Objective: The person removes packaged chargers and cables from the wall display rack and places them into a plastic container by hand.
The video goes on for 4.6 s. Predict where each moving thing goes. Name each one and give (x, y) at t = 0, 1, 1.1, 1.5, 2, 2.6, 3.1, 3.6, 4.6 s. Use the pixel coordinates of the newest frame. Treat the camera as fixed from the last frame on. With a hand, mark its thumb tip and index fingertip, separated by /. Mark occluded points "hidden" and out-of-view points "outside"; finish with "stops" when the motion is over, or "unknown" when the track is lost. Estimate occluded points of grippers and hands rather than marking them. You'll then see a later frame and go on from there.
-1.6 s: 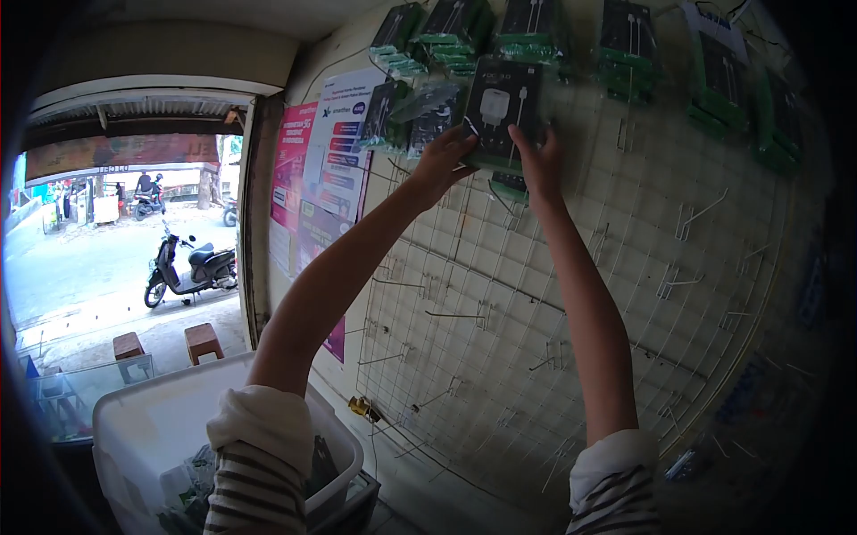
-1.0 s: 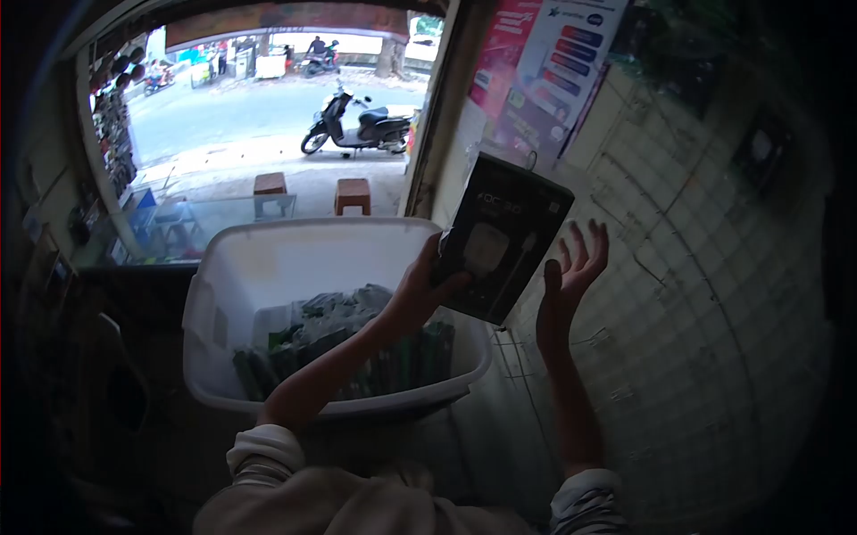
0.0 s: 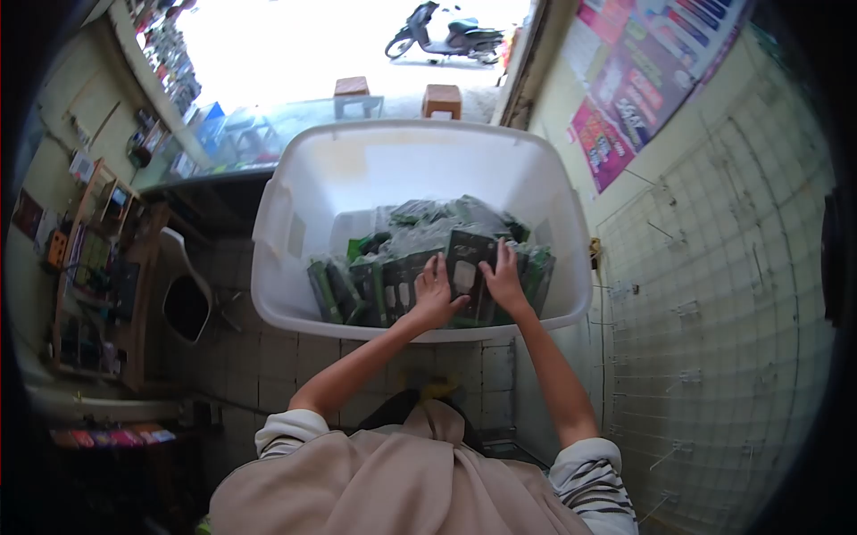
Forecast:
black and green charger package: hidden hidden hidden hidden hidden hidden hidden (505, 170) (464, 280)

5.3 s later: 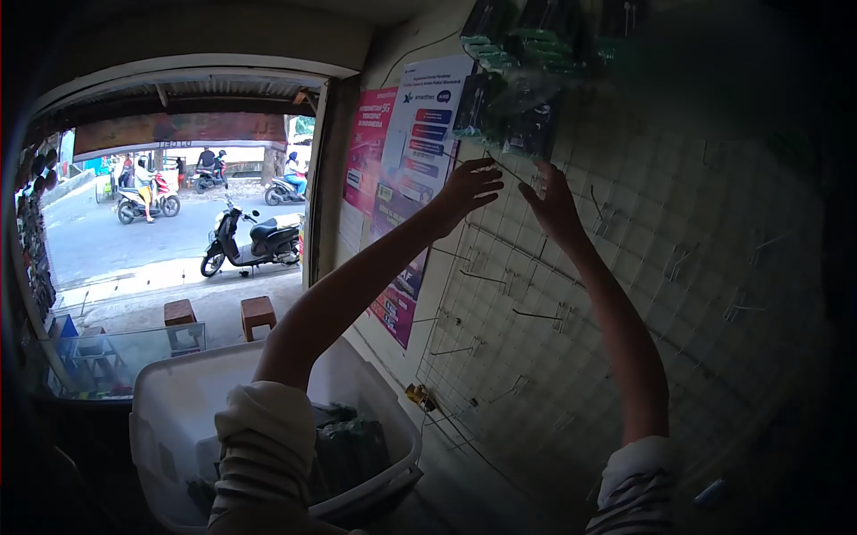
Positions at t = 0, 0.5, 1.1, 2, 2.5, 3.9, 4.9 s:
dark package in loose plastic wrap: (530, 120) (535, 116) (524, 107) (421, 127) (268, 341) (283, 418) hidden
left hand: (492, 179)/(496, 165) (525, 142)/(519, 149) (513, 141)/(512, 135) (401, 154)/(394, 142) (255, 383)/(234, 355) (242, 404)/(247, 389) (471, 135)/(463, 131)
right hand: (523, 187)/(538, 162) (536, 148)/(563, 142) (532, 135)/(544, 128) (448, 165)/(451, 154) (301, 317)/(295, 301) (318, 413)/(315, 394) (486, 133)/(502, 126)

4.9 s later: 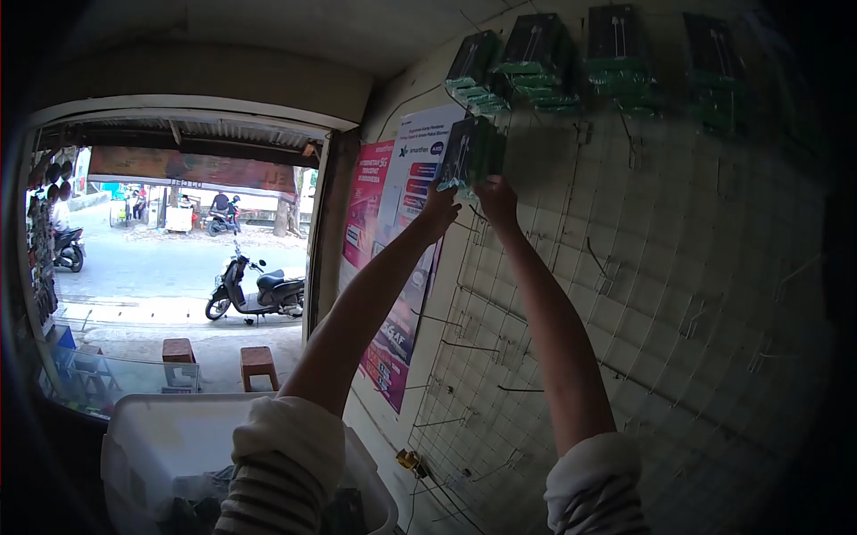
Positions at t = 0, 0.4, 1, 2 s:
black and green cable package: (467, 152) (468, 146) (457, 139) (362, 97)
left hand: (453, 187)/(446, 184) (452, 170)/(447, 160) (435, 154)/(436, 149) (343, 136)/(318, 124)
right hand: (470, 185)/(489, 176) (456, 168)/(464, 169) (454, 149)/(456, 158) (376, 127)/(377, 129)

